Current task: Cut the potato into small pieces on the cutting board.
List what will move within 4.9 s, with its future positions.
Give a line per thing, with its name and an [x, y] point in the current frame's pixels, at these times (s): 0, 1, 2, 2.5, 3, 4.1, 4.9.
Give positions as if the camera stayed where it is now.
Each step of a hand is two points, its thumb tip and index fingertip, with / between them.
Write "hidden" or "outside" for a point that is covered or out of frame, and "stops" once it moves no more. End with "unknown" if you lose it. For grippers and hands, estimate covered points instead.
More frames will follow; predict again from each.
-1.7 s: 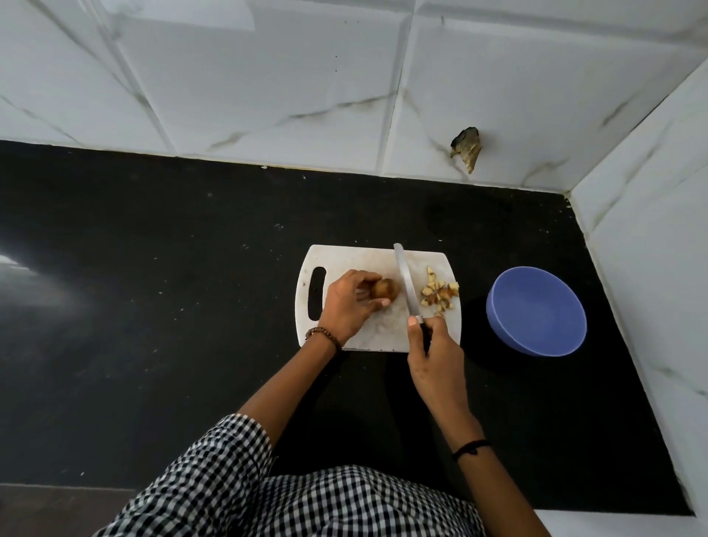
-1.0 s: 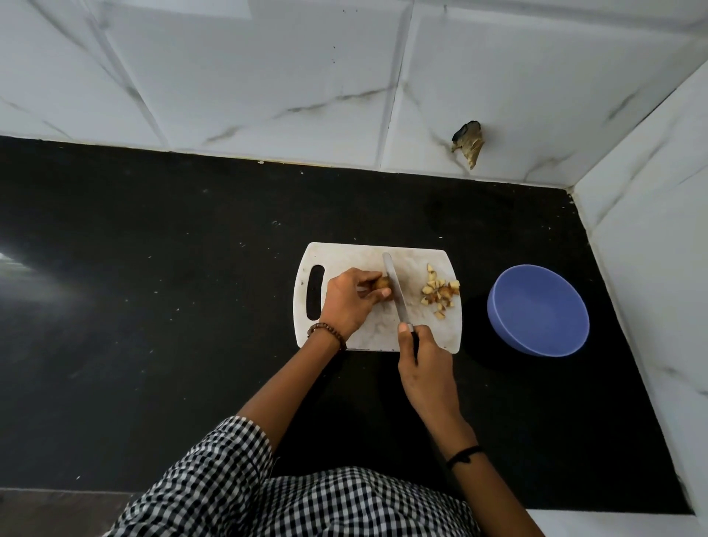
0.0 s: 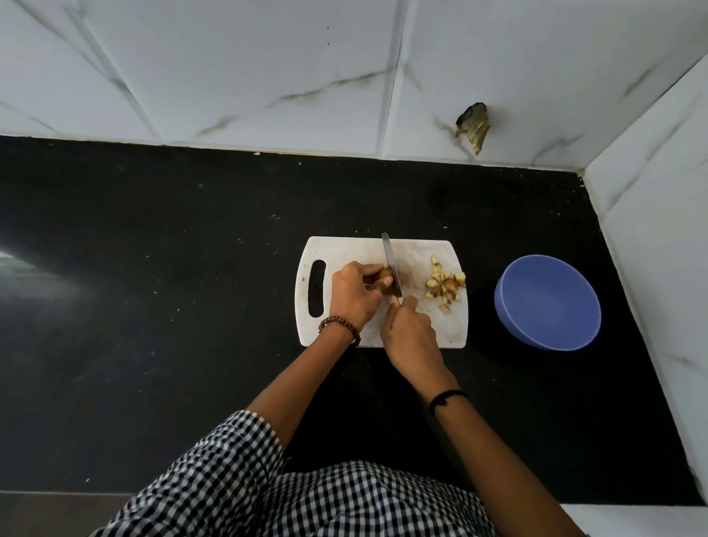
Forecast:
black-handled kitchen knife: [396, 281] [397, 319] [418, 334] [421, 279] [397, 240] [416, 245] [426, 261]
left hand: [387, 277]/[385, 269] [383, 274]/[381, 268] [374, 289]/[377, 271] [380, 291]/[377, 267] [378, 292]/[375, 270] [393, 305]/[392, 271] [393, 297]/[384, 275]
right hand: [391, 297]/[396, 306] [395, 337]/[400, 345] [415, 351]/[423, 375] [409, 308]/[420, 317] [383, 287]/[401, 270] [390, 274]/[402, 285] [409, 283]/[417, 290]

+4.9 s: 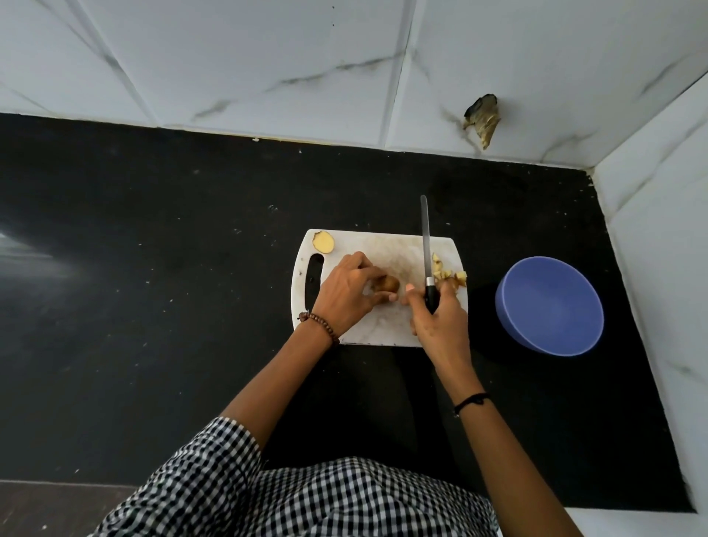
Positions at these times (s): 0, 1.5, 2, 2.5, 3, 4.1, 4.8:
black-handled kitchen knife: [428, 260] [396, 294] [388, 279] [402, 323] [417, 339] [392, 248] [403, 248]
brown potato chunk: hidden hidden hidden hidden hidden [354, 280] [339, 254]
left hand: [392, 295]/[384, 272] [377, 285]/[378, 283] [375, 286]/[379, 284] [373, 285]/[375, 282] [374, 288]/[382, 286] [363, 285]/[362, 264] [349, 269]/[338, 252]
right hand: [409, 282]/[417, 290] [395, 317]/[405, 318] [390, 305]/[400, 304] [400, 340]/[410, 349] [422, 356]/[431, 370] [381, 294]/[394, 278] [378, 293]/[400, 277]

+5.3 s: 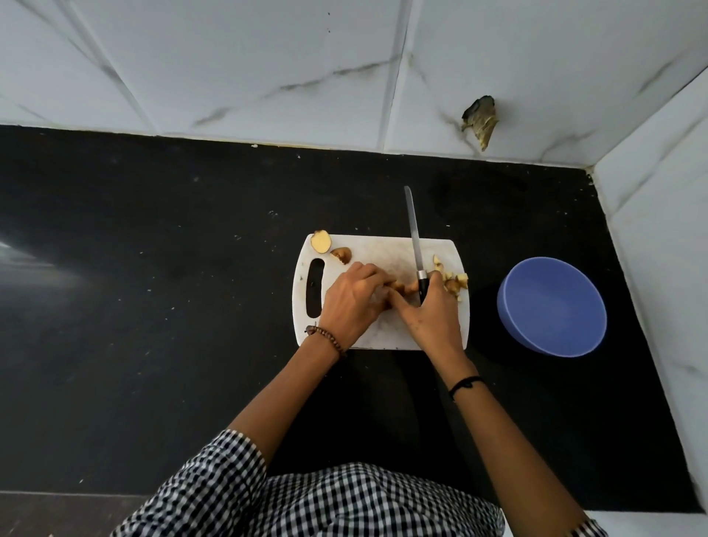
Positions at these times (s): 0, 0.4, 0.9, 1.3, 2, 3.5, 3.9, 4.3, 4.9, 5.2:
black-handled kitchen knife: [418, 254] [427, 251] [418, 279] [408, 290] [401, 286] [418, 335] [425, 338] [433, 324] [410, 253] [411, 252]
left hand: [385, 295]/[390, 281] [394, 294]/[389, 275] [393, 288]/[393, 276] [393, 287]/[394, 278] [387, 284]/[394, 277] [385, 285]/[392, 281] [388, 284]/[392, 280] [396, 292]/[394, 280] [388, 289]/[391, 278] [373, 285]/[368, 273]
right hand: [384, 289]/[413, 282] [399, 291]/[425, 275] [414, 299]/[412, 307] [405, 310]/[407, 317] [395, 319]/[406, 299] [417, 358]/[421, 361] [427, 362]/[428, 361] [430, 341]/[437, 354] [395, 296]/[410, 273] [392, 290]/[409, 276]

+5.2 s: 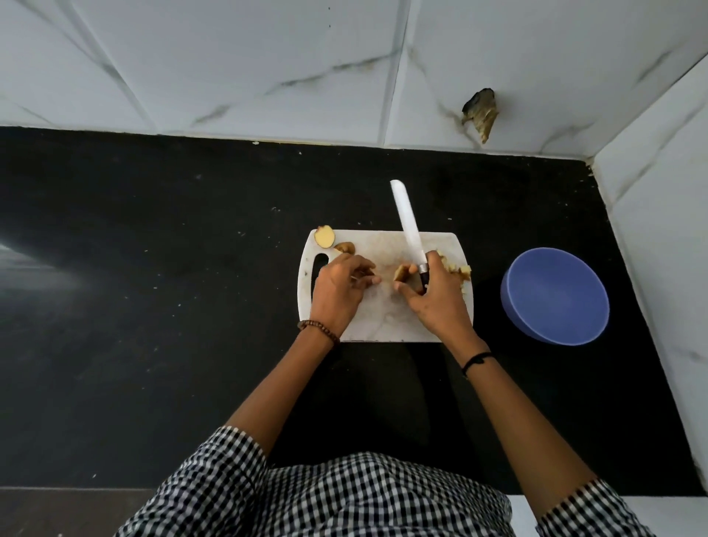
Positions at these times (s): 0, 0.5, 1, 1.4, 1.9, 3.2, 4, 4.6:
black-handled kitchen knife: [415, 245] [411, 248] [426, 254] [436, 259] [417, 280] [412, 282] [401, 263] [417, 306]
brown potato chunk: [362, 272] [334, 255] stops
left hand: [377, 278]/[372, 266] [341, 263]/[334, 248] [399, 296]/[398, 269] [399, 285]/[395, 265] [403, 284]/[396, 266] [400, 281]/[397, 268] [397, 280]/[396, 270] [400, 282]/[399, 275]
right hand: [396, 283]/[413, 269] [383, 283]/[407, 269] [395, 273]/[413, 276] [418, 273]/[424, 274] [420, 294]/[416, 298] [410, 299]/[412, 305] [397, 292]/[404, 277] [419, 340]/[424, 315]

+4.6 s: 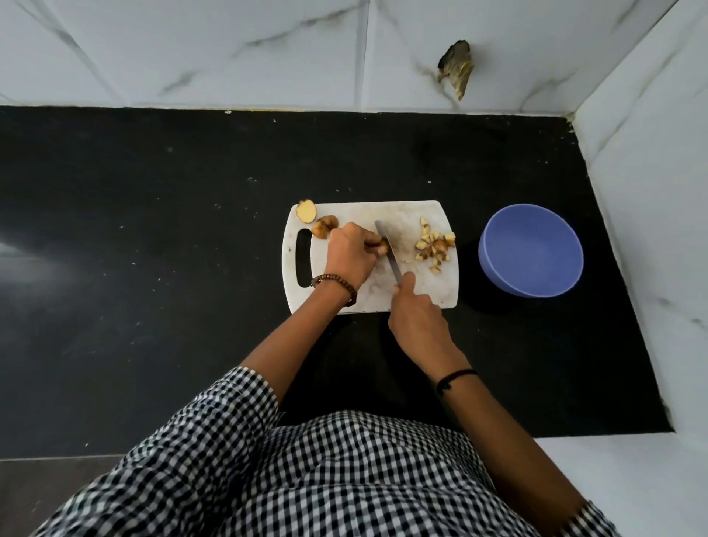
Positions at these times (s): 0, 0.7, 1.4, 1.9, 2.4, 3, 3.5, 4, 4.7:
black-handled kitchen knife: [396, 269] [418, 301] [410, 256] [402, 260] [394, 240] [404, 284] [422, 297] [418, 244] [411, 215]
right hand: [399, 301]/[404, 278] [416, 321]/[421, 330] [409, 273]/[411, 284] [400, 277]/[399, 285] [387, 267]/[397, 258] [399, 306]/[404, 311] [424, 315]/[425, 325] [400, 263]/[413, 258] [395, 248]/[404, 232]

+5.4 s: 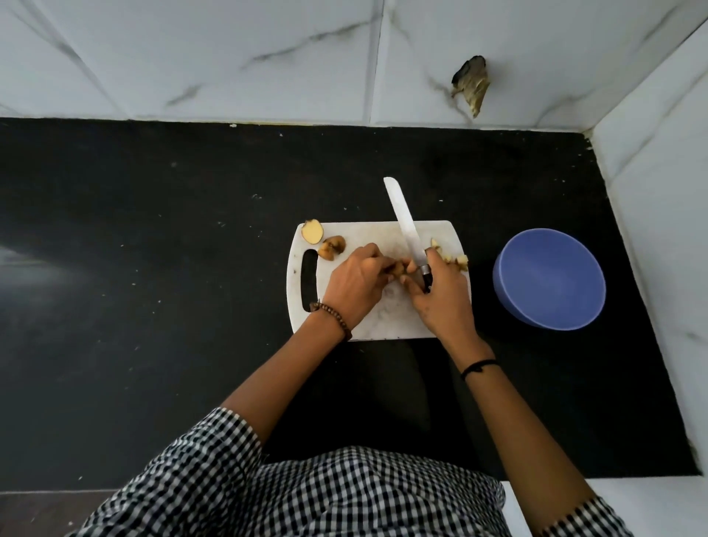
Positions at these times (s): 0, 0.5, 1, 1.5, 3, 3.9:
black-handled kitchen knife: [415, 245] [427, 248] [417, 270] [407, 278] [404, 281] [421, 314]
right hand: [399, 274]/[414, 255] [408, 274]/[422, 257] [416, 293]/[415, 302] [406, 301]/[408, 311] [407, 306]/[413, 307] [423, 344]/[430, 347]

